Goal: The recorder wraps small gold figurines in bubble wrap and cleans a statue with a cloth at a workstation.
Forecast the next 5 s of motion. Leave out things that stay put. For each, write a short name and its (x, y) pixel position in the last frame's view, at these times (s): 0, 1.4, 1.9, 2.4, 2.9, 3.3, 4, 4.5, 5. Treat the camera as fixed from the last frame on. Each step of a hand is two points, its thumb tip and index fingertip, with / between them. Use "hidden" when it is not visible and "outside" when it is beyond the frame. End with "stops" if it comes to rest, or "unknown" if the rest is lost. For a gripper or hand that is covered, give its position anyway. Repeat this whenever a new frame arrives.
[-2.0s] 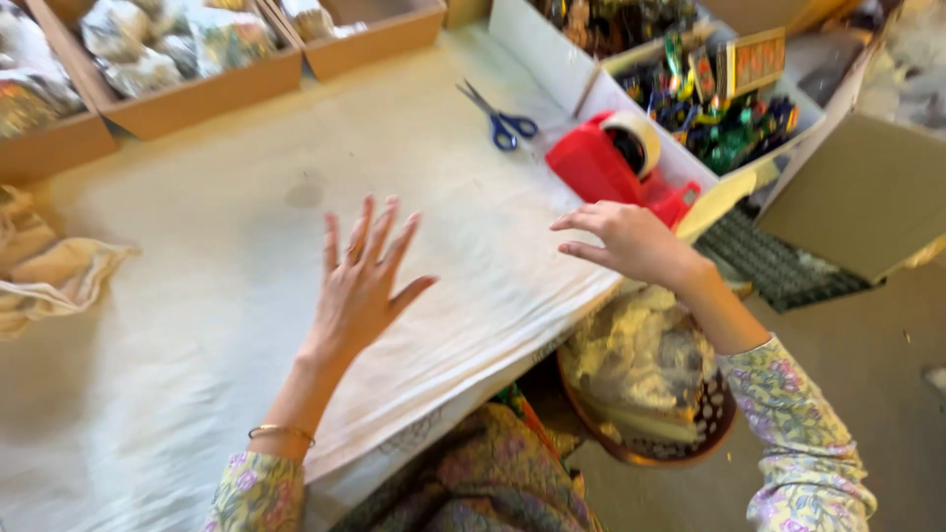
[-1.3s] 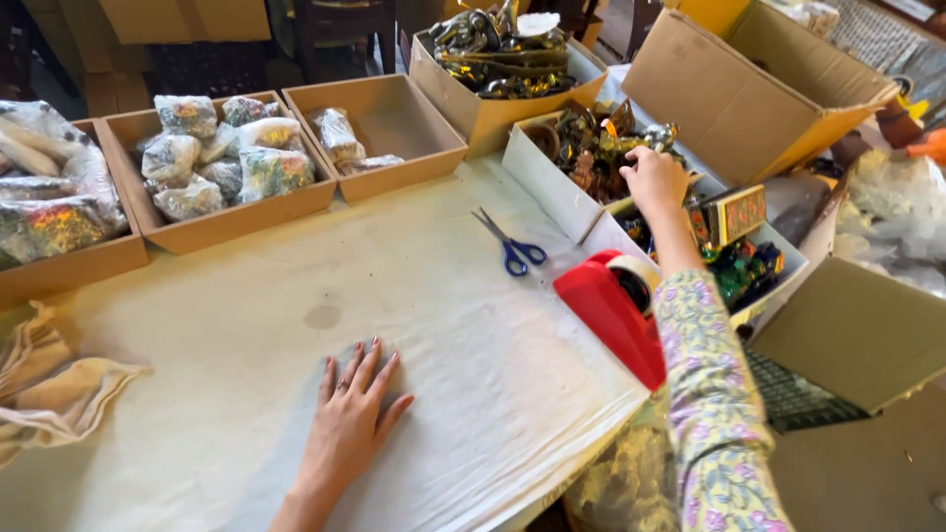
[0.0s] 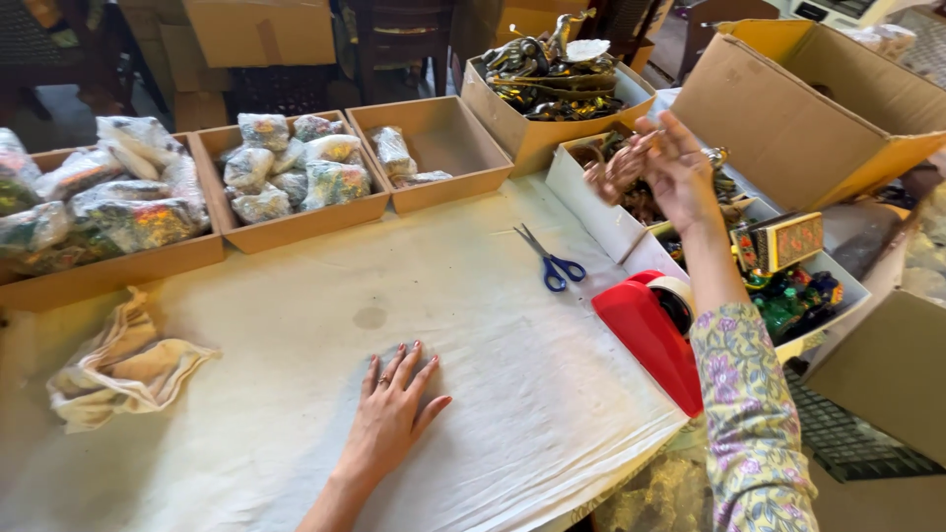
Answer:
small copper seated statue: (621, 168) (376, 346) (401, 355) (377, 405) stops
cream cleaning cloth: (126, 369) (126, 369) (126, 369) (126, 369) (155, 309) (380, 368) (391, 292) (408, 286) (379, 294)
left hand: (445, 397)/(430, 356) (380, 334)/(364, 302) (392, 334)/(380, 300) (311, 317)/(267, 284) (150, 308)/(128, 288) (323, 335)/(332, 286) (254, 311)/(257, 300) (290, 337)/(275, 276) (294, 310)/(288, 299)
right hand: (653, 151)/(663, 115) (412, 334)/(410, 313) (403, 335)/(409, 308) (419, 308)/(431, 276) (456, 289)/(459, 269) (346, 336)/(336, 255) (426, 252)/(418, 228) (497, 198)/(484, 201) (453, 216)/(442, 210)

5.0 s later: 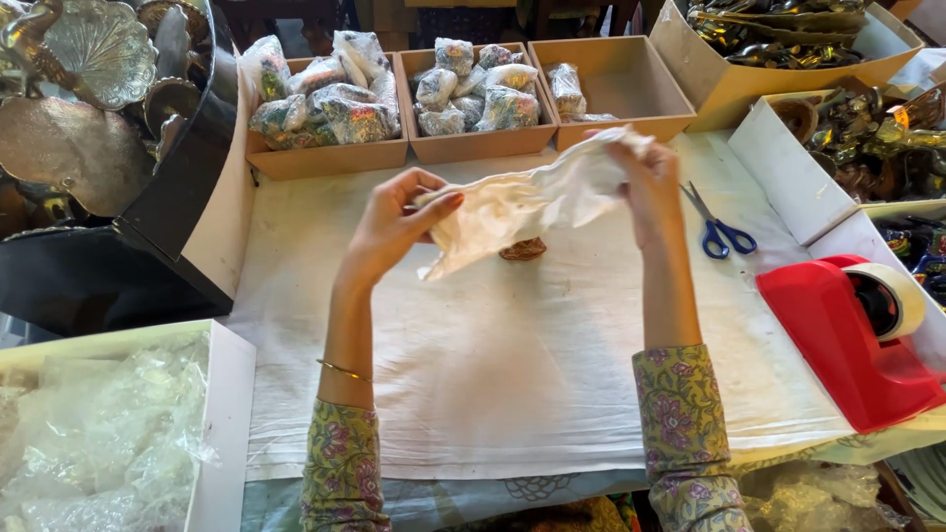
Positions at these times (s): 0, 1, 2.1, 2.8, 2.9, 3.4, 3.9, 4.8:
cream cleaning cloth: (525, 204) (480, 215) (526, 220) (505, 211) (503, 212) (501, 213) (532, 240) (517, 225)
left hand: (455, 200)/(450, 193) (458, 173)/(475, 167) (479, 236)/(476, 217) (480, 201)/(448, 128) (479, 195)/(437, 135) (469, 170)/(463, 153) (520, 266)/(514, 230) (493, 225)/(478, 184)
right hand: (608, 142)/(598, 137) (478, 221)/(486, 170) (559, 182)/(555, 152) (541, 176)/(540, 150) (539, 177)/(540, 146) (507, 195)/(516, 136) (568, 158)/(602, 104) (513, 240)/(518, 183)

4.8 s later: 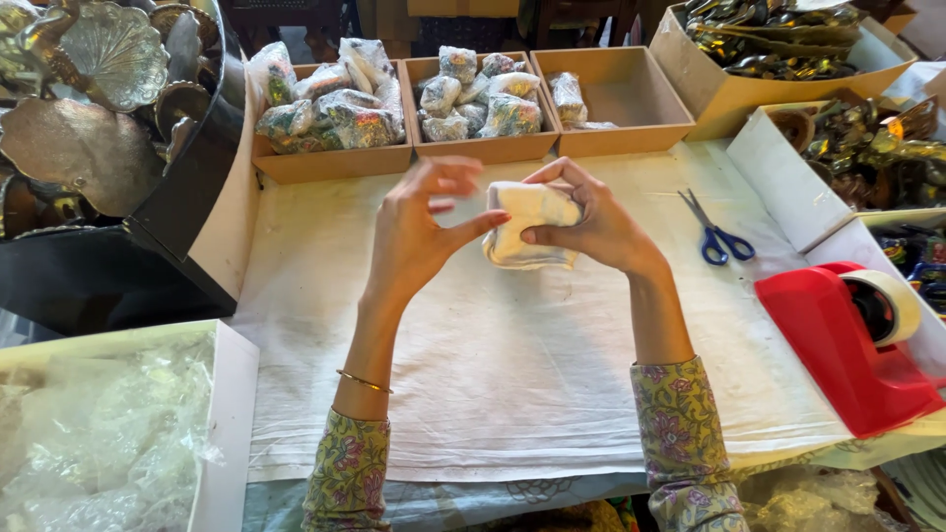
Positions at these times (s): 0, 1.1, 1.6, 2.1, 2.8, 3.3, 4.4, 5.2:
small copper seated statue: (539, 245) (539, 245) (528, 235) (516, 229) (530, 231) (532, 232) (535, 237) (543, 241)
cream cleaning cloth: (529, 225) (591, 178) (553, 185) (539, 248) (554, 245) (541, 264) (561, 265) (562, 262)
left hand: (505, 225)/(490, 185) (527, 250)/(493, 197) (521, 263)/(511, 226) (518, 265)/(512, 228) (511, 264)/(511, 228) (516, 264)/(509, 226) (530, 289)/(514, 235) (524, 276)/(518, 241)
right hand: (523, 240)/(528, 185) (609, 172)/(619, 142) (542, 205)/(539, 160) (537, 268)/(536, 252) (549, 268)/(543, 259) (542, 276)/(539, 272) (559, 270)/(550, 261) (565, 256)/(555, 242)

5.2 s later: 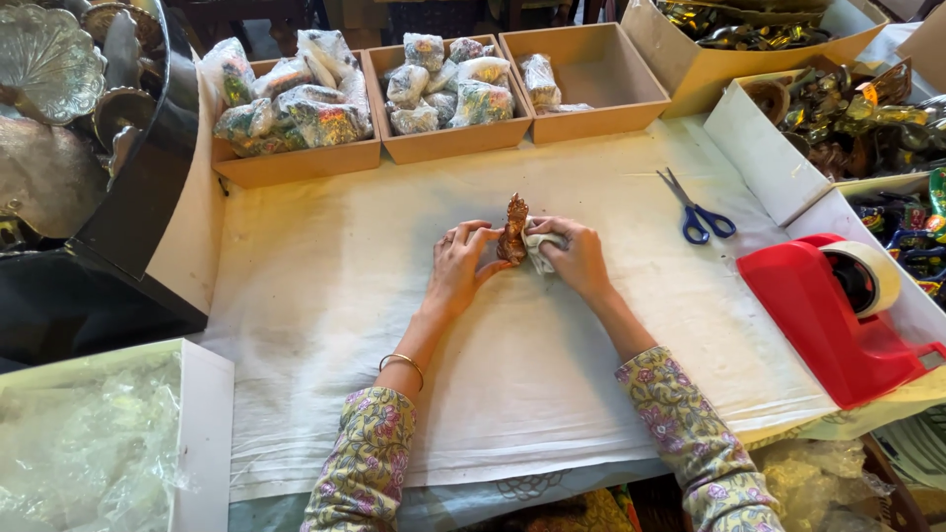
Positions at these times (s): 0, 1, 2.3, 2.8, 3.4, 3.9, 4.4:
small copper seated statue: (513, 231) (500, 239) (501, 243) (500, 238) (500, 234) (499, 230) (496, 242)
cream cleaning cloth: (541, 248) (534, 255) (535, 222) (522, 235) (515, 265) (515, 259) (518, 219)
left hand: (505, 265)/(496, 230) (510, 270)/(479, 232) (502, 269)/(484, 227) (515, 277)/(491, 226) (503, 283)/(489, 220) (515, 287)/(488, 215) (510, 287)/(487, 219)
right hand: (544, 242)/(533, 228) (539, 256)/(527, 252) (540, 236)/(527, 226) (532, 249)/(527, 235) (516, 272)/(511, 259) (517, 271)/(502, 258) (535, 236)/(524, 213)

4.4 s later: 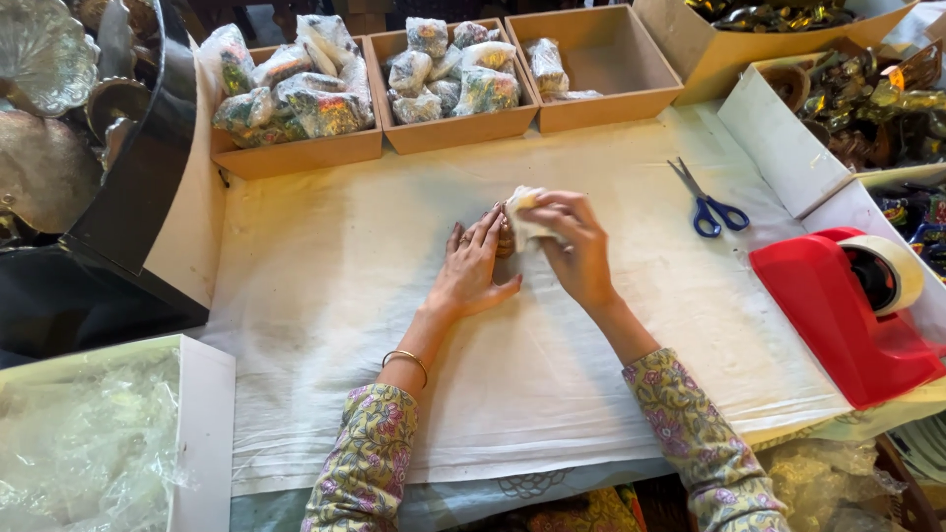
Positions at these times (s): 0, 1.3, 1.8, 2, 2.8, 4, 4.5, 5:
cream cleaning cloth: (526, 214) (534, 211) (541, 211) (535, 211) (527, 222) (531, 246) (537, 237) (535, 235)
left hand: (518, 283)/(496, 213) (508, 260)/(499, 219) (520, 268)/(499, 229) (526, 274)/(501, 229) (522, 262)/(498, 207) (512, 261)/(496, 205) stops
right hand: (544, 232)/(533, 208) (552, 228)/(542, 202) (550, 233)/(534, 219) (549, 233)/(528, 218) (546, 236)/(529, 191) (541, 248)/(532, 231) (540, 237)/(545, 223) (544, 239)/(539, 222)

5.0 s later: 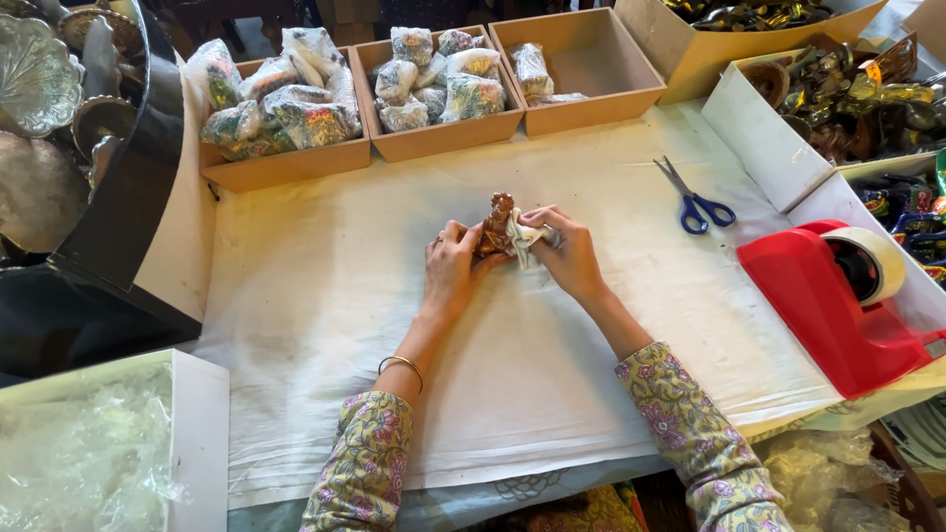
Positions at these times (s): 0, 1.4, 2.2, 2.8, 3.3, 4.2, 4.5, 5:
cream cleaning cloth: (525, 236) (521, 233) (509, 248) (512, 236) (501, 241) (514, 210) (519, 232) (520, 214)
left hand: (504, 258)/(484, 222) (501, 257)/(477, 225) (489, 261)/(476, 211) (511, 270)/(466, 197) (509, 258)/(473, 200) (510, 262)/(477, 202) (488, 238)/(485, 207) (489, 238)/(460, 204)
right hand: (533, 240)/(529, 223) (537, 240)/(518, 217) (530, 261)/(495, 252) (533, 253)/(501, 235) (524, 255)/(486, 237) (530, 230)/(514, 200) (534, 244)/(512, 220) (539, 235)/(510, 208)

